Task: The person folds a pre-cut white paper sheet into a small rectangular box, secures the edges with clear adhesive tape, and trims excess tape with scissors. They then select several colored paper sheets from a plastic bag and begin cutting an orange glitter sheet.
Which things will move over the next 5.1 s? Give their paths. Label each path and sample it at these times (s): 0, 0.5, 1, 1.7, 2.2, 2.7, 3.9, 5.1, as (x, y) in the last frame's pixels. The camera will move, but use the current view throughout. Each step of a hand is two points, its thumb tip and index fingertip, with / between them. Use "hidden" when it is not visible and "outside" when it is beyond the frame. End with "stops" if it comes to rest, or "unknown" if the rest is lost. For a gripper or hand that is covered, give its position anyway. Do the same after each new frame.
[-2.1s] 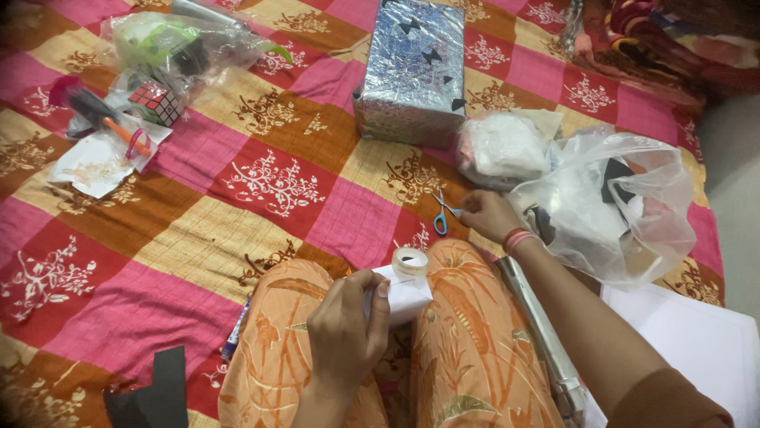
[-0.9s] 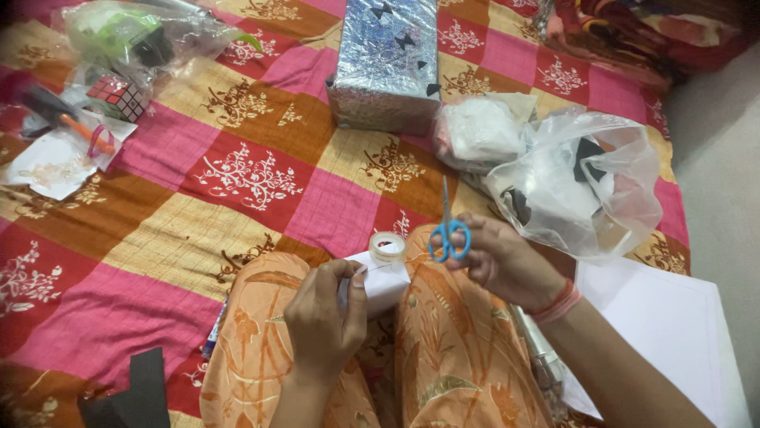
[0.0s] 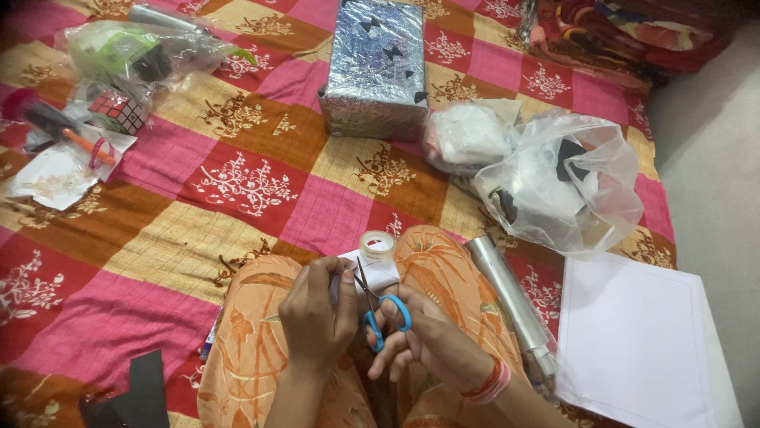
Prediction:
small white paper box: (372, 276) (371, 274) (369, 277) (364, 284) (365, 287) (359, 285) (334, 285) (381, 223)
blue-handled scissors: (378, 308) (376, 307) (376, 305) (417, 216) (430, 224) stops
left hand: (347, 271)/(341, 267) (348, 275)/(343, 270) (342, 276)/(342, 257) (338, 273)/(335, 268) (338, 275)/(332, 271) (351, 280)/(333, 253) (348, 284)/(297, 239) (365, 282)/(385, 245)
right hand: (392, 304)/(376, 306) (387, 304)/(376, 307) (381, 311)/(391, 306) (424, 203)/(419, 194) (357, 276)/(342, 260) (367, 259)/(378, 227) (357, 291)/(340, 261) (438, 221)/(410, 231)

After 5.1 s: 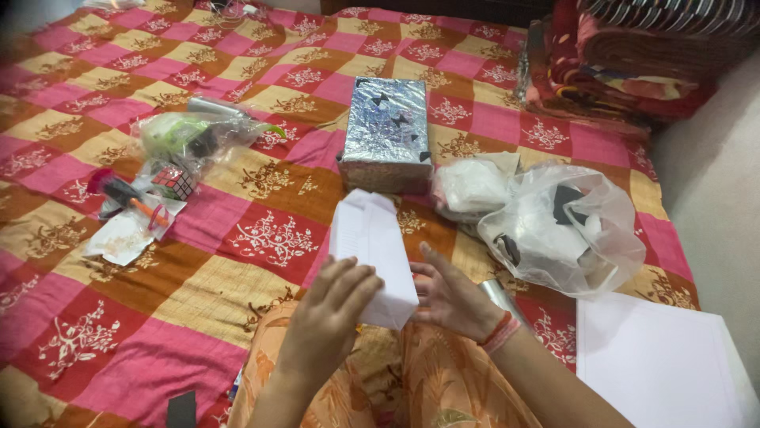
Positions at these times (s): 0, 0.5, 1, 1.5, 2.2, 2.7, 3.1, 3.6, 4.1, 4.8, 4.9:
small white paper box: (373, 259) (360, 287) (368, 302) (369, 313) (372, 311) (371, 314) (370, 311) (372, 313) (366, 305) stops
left hand: (360, 312)/(374, 278) (364, 293)/(313, 259) (361, 320)/(341, 266) (339, 300)/(326, 268) (323, 284)/(315, 267) (349, 316)/(340, 307) (371, 319)/(352, 304) (345, 291)/(335, 287) (371, 336)/(332, 294) (354, 328)/(351, 293) (351, 329)/(353, 294)
right hand: (426, 256)/(405, 267) (385, 309)/(397, 249) (376, 316)/(389, 238) (377, 327)/(384, 237) (411, 279)/(405, 244) (396, 314)/(384, 292) (388, 308)/(386, 277) (413, 282)/(410, 254) (404, 326)/(431, 272) (391, 326)/(399, 266) (392, 325)/(388, 271)

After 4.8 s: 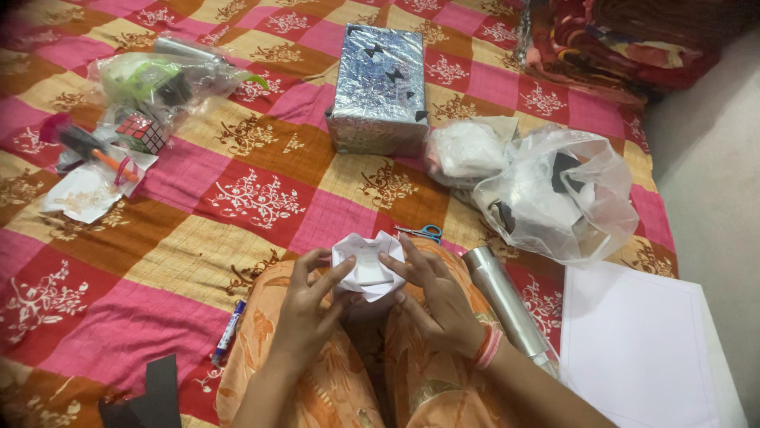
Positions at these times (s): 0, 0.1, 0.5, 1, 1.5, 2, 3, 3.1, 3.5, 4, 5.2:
left hand: (353, 297)/(351, 261) (350, 297)/(354, 262) (346, 306)/(356, 255) (345, 298)/(341, 262) (355, 302)/(342, 279) (332, 284)/(343, 268) (351, 275)/(342, 270) (351, 270)/(342, 266) (351, 260)/(320, 233) (346, 260)/(348, 252) (367, 259)/(376, 227)
right hand: (394, 295)/(404, 233) (395, 294)/(393, 239) (393, 296)/(379, 240) (395, 296)/(392, 229) (390, 310)/(390, 238) (428, 252)/(419, 204) (384, 271)/(401, 232) (383, 268)/(402, 225) (384, 261)/(404, 216) (386, 258)/(395, 208) (398, 277)/(393, 211)

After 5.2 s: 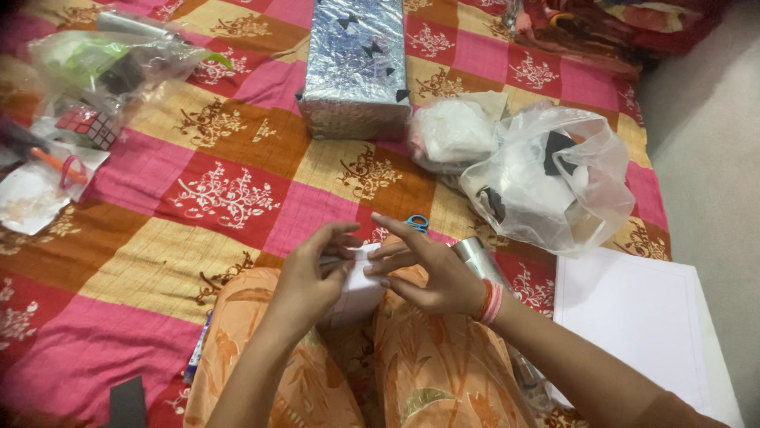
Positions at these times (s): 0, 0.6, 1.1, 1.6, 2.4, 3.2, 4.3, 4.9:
small white paper box: (353, 287) (350, 280) (359, 282) (369, 283) (368, 291) stops
roll of clear tape: hidden hidden (380, 207) (389, 237) (390, 256) (393, 264) (398, 260) (396, 254)
left hand: (351, 262)/(360, 225) (330, 265)/(348, 229) (363, 244)/(350, 233) (362, 244)/(359, 240) (364, 256)/(364, 236) (367, 257)/(364, 250) (376, 269)/(373, 263) (378, 265)/(372, 242)
right hand: (386, 282)/(377, 211) (362, 257)/(367, 246) (397, 201)/(395, 176) (399, 234)/(400, 195) (391, 248)/(386, 191) (397, 254)/(388, 189) (396, 251)/(406, 193) (400, 241)/(411, 196)

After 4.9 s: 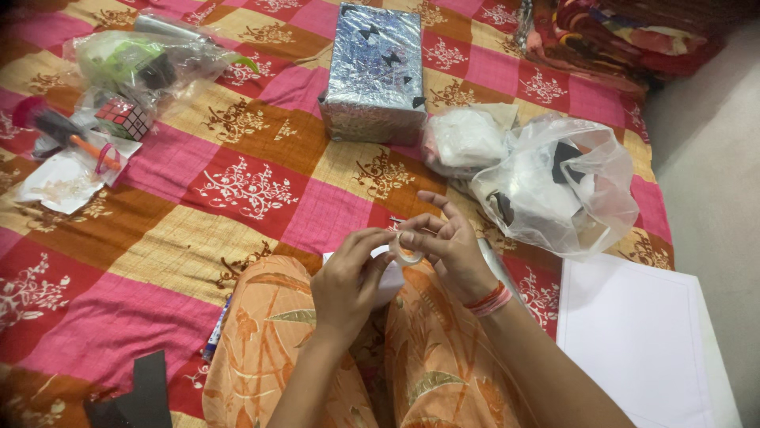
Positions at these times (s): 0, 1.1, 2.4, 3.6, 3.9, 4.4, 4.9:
blue-handled scissors: (399, 221) (399, 221) (399, 221) (399, 221) (399, 221) (422, 216) (467, 188)
roll of clear tape: (407, 247) (404, 246) (405, 245) (435, 242) (423, 255) hidden hidden
left hand: (391, 255)/(386, 234) (382, 244)/(381, 239) (389, 250)/(381, 245) (383, 267)/(375, 259) (387, 269)/(376, 260) (383, 272)/(374, 266) (377, 265)/(372, 263)
right hand: (412, 235)/(423, 195) (408, 234)/(422, 200) (408, 234)/(423, 194) (442, 236)/(450, 222) (440, 236)/(451, 243) (423, 237)/(433, 226) (465, 191)/(445, 200)

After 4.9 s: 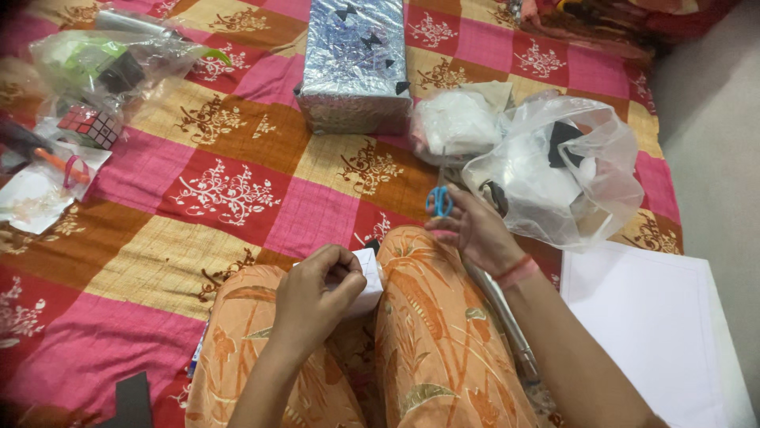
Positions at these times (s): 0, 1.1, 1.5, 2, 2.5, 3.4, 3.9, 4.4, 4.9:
small white paper box: (361, 282) (367, 297) (363, 298) (363, 299) (358, 296) (363, 296) stops
blue-handled scissors: (439, 197) (396, 322) (397, 326) (392, 324) (429, 226) (437, 229) (437, 229) hidden hidden
left hand: (357, 276)/(353, 273) (365, 273)/(363, 275) (361, 273)/(363, 277) (357, 273)/(359, 277) (348, 267)/(352, 272) (359, 279)/(360, 277) (362, 275)/(363, 274) (373, 274)/(366, 275) (370, 276)/(365, 279)
right hand: (453, 186)/(432, 196) (418, 312)/(382, 344) (422, 317)/(385, 351) (405, 329)/(390, 341) (431, 231)/(433, 227) (384, 271)/(372, 255) (380, 277)/(375, 250) (389, 272)/(380, 240) (388, 268)/(377, 247)

